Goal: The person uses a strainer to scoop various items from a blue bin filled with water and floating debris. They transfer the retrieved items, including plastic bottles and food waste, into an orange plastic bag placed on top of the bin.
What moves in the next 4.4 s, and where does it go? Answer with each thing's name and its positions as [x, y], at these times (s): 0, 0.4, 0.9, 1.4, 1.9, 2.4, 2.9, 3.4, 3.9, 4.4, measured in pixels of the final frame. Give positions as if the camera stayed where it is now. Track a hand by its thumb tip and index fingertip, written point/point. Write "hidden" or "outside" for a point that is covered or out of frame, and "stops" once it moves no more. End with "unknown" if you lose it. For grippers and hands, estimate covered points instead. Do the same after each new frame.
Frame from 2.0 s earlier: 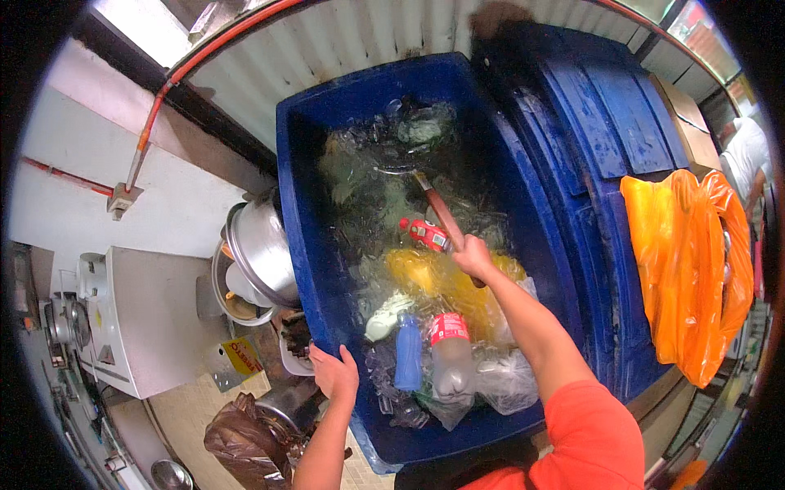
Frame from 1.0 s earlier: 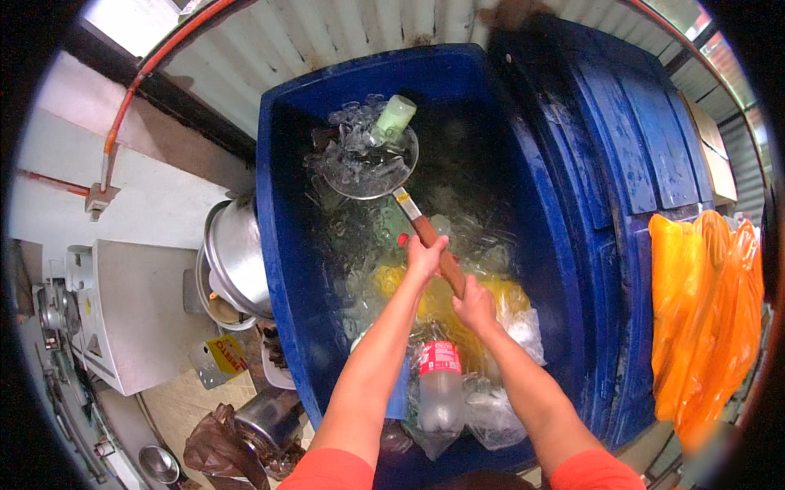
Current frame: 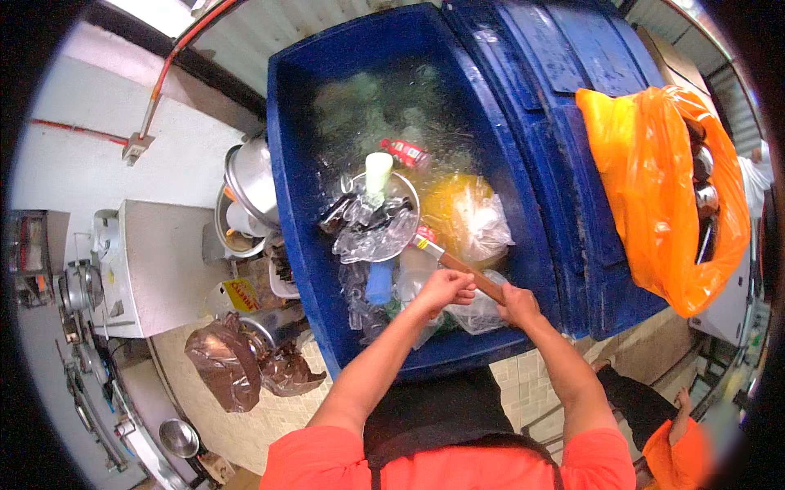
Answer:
metal strainer with wooden handle: [421, 243] [426, 233] [420, 226] stops
orange plastic bag: [669, 194] [669, 194] [669, 194] [669, 194] [669, 194] [669, 194] [673, 196] [696, 200] [722, 227] [706, 207]
dark drink bottle: [339, 211] [353, 197] [355, 195] [355, 238] [557, 242] [708, 239] [699, 208] stops
dark drink bottle: [386, 213] [386, 213] [386, 213] [398, 228] [759, 236] [705, 199] [690, 170] stops
pale green drink bottle: [378, 175] [394, 163] [389, 171] [389, 171] [389, 171] [389, 171] [389, 171] hidden hidden hidden
left hand: [467, 273]/[468, 277] [355, 221]/[338, 196] [357, 215]/[337, 198] [361, 259]/[342, 214] [547, 307]/[473, 237] [683, 259]/[707, 232] [667, 167]/[635, 151] [674, 150]/[666, 136] [707, 137]/[698, 69] [710, 78]/[685, 28]
right hand: [499, 305]/[506, 293] [487, 275]/[492, 266] [418, 201]/[417, 197] [398, 241]/[405, 209] unknown

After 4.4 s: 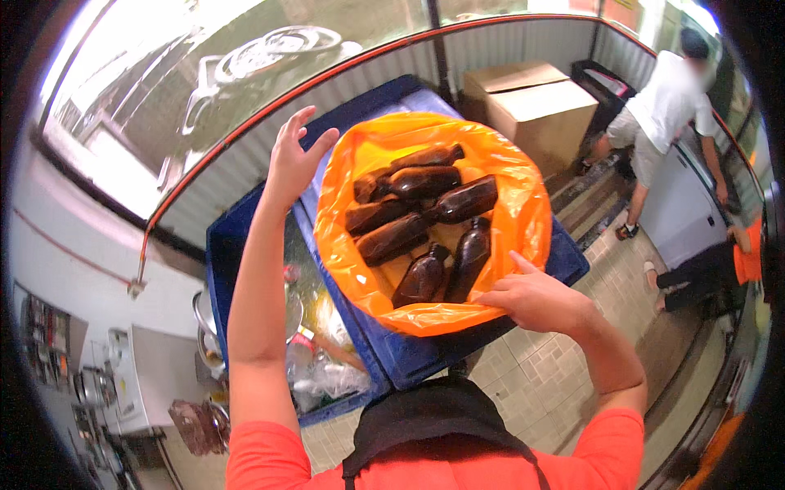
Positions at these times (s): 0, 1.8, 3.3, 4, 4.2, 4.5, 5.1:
metal strainer with wooden handle: [305, 333] [281, 339] [275, 264] [296, 274] [301, 276] [301, 282] [293, 293]
orange plastic bag: [432, 227] [412, 224] stops
pale green drink bottle: hidden [242, 309] [258, 305] [258, 305] [258, 305] [258, 305] hidden
left hand: [333, 136]/[312, 118] [243, 357]/[242, 354] [239, 342]/[225, 337] [238, 343]/[223, 338] [239, 343]/[223, 338] [239, 343]/[223, 338] [256, 280]/[249, 276]
right hand: [509, 309]/[485, 300] [323, 398]/[337, 386] [287, 270]/[274, 264] [311, 277]/[315, 270] [317, 281]/[321, 277] [319, 292]/[322, 286] [323, 310]/[327, 302]

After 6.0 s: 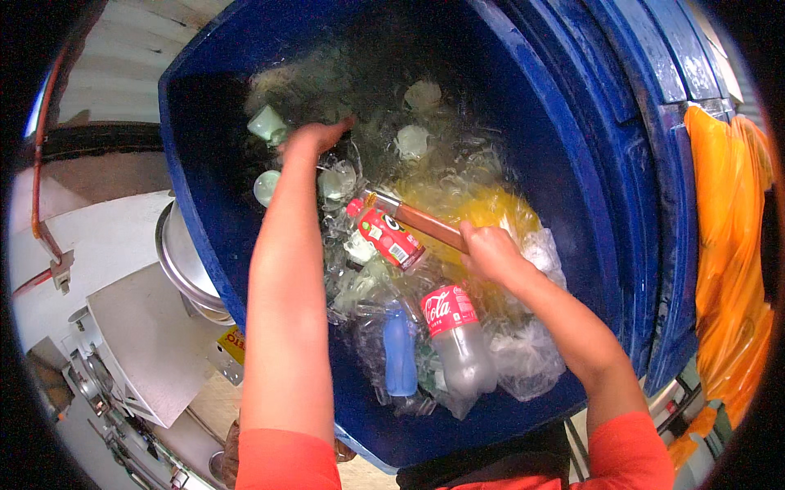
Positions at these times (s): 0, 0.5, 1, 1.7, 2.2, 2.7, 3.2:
pair of dark drink bottles: [317, 163] [317, 163] [317, 163] [317, 152] [286, 154] hidden hidden
left hand: [351, 121]/[317, 130] [315, 171]/[316, 157] [296, 141]/[287, 124] [312, 138]/[310, 116] [172, 98]/outside unknown
right hand: [468, 256]/[471, 237] [468, 258]/[471, 239] [463, 256]/[465, 239] [460, 259]/[465, 240] [439, 245]/[436, 239] [426, 235]/[424, 235] [417, 239]/[414, 238]

